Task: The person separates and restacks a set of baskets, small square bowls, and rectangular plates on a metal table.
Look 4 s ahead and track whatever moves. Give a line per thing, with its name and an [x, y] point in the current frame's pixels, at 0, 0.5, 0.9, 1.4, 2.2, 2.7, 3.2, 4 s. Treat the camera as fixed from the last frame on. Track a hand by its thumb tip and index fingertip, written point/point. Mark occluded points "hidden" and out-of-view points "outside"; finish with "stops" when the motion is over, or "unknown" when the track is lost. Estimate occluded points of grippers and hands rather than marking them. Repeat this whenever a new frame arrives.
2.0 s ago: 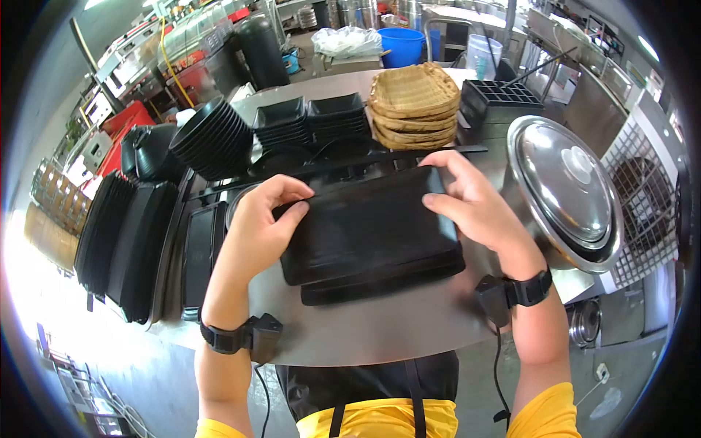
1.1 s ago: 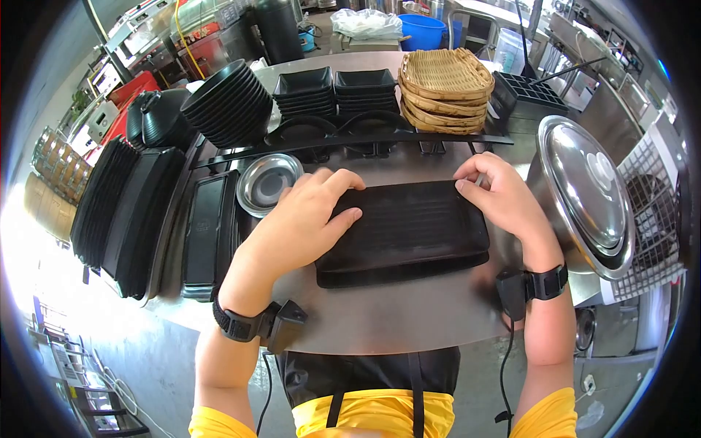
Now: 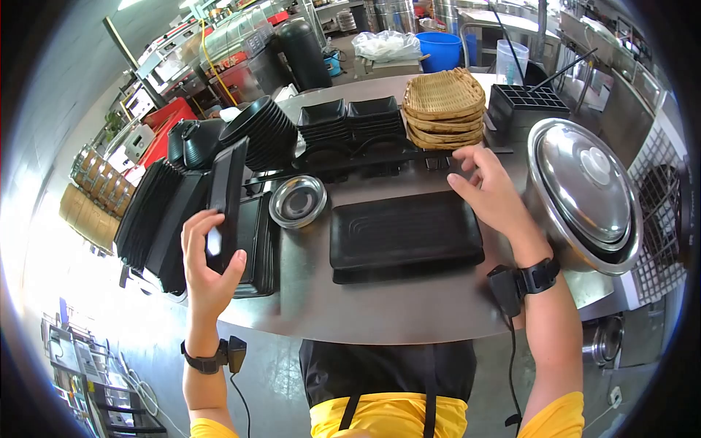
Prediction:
black rectangular plate: [226, 203] [404, 217] [410, 229] [407, 230] [409, 228] [409, 228] [409, 228] hidden
black rectangular plate: [252, 243] [252, 243] [252, 243] [252, 243] [252, 243] [255, 234] [238, 206] [407, 210]
left hand: [241, 255]/[223, 219] [331, 168]/[368, 174] [351, 211]/[361, 201] [347, 211]/[358, 203] [274, 278]/[253, 240] [261, 276]/[244, 248] [222, 280]/[208, 250] [342, 214]/[352, 192]
right hand: [452, 178]/[457, 157] [456, 169]/[455, 156] [457, 190]/[464, 180] [449, 199]/[455, 188] [450, 171]/[455, 182] [451, 172]/[454, 181] [455, 170]/[462, 143] [463, 177]/[464, 161]

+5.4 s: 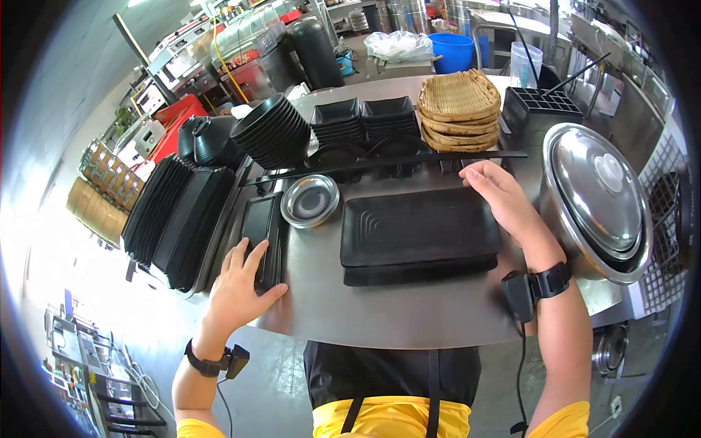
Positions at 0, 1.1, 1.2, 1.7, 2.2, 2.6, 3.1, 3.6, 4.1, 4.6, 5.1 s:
black rectangular plate: [259, 235] [415, 198] [422, 203] [409, 226] [400, 226] [427, 227] [427, 227] [427, 227] [427, 227] hidden hidden
black rectangular plate: hidden hidden [257, 234] [257, 234] [257, 234] [257, 234] [256, 239] [312, 177] [405, 187] [414, 223] [416, 226]
left hand: [283, 290]/[262, 244] [330, 149]/[356, 157] [339, 157]/[355, 167] [359, 206]/[362, 198] [358, 206]/[360, 198] [285, 260]/[269, 235] [256, 272]/[248, 249] [234, 217]/[271, 186] [337, 199]/[354, 160] [357, 228]/[357, 183] [360, 224]/[358, 190]
right hand: [468, 171]/[463, 178] [486, 166]/[484, 135] [488, 172]/[485, 138] [472, 193]/[469, 186] [469, 189]/[464, 188] [471, 171]/[467, 188] [469, 170]/[467, 190] [487, 161]/[487, 130] [492, 181]/[493, 128] [473, 193]/[471, 176] [470, 182]/[463, 184]

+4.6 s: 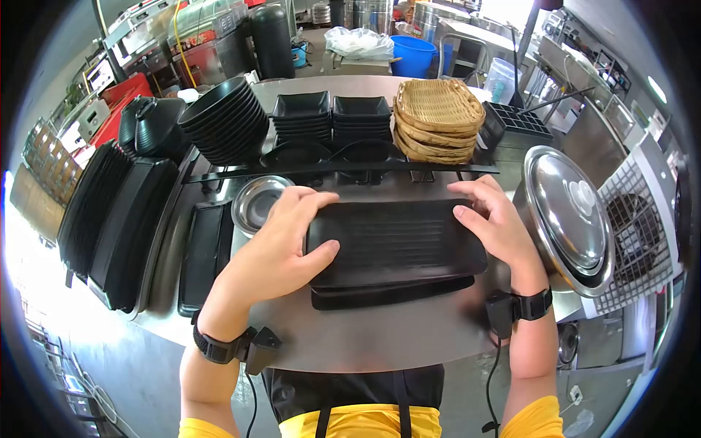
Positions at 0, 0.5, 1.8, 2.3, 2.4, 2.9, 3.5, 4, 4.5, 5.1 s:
black rectangular plate: [205, 255] [205, 255] [162, 243] [416, 244] [409, 241] [403, 242] [368, 274] [213, 336] [164, 301] [168, 276]
stack of black rectangular plates: [392, 296] [392, 296] [392, 296] [392, 296] [392, 296] [392, 296] [394, 303] [272, 357] [220, 315] [211, 296]
left hand: [332, 246]/[331, 192] [336, 243]/[332, 201] [112, 279]/[116, 270] [343, 203]/[350, 194] [346, 210]/[351, 200] [349, 237]/[350, 201] [301, 296]/[293, 269] [175, 336]/[178, 320] [134, 341]/[135, 319] [209, 340]/[160, 329]
right hand: [456, 210]/[452, 192] [453, 199]/[443, 199] [459, 190]/[451, 205] [471, 194]/[452, 179] [459, 205]/[444, 192] [468, 191]/[440, 196] [479, 178]/[438, 200] [321, 348]/[304, 285] [233, 257]/[233, 237] [331, 226]/[324, 229]

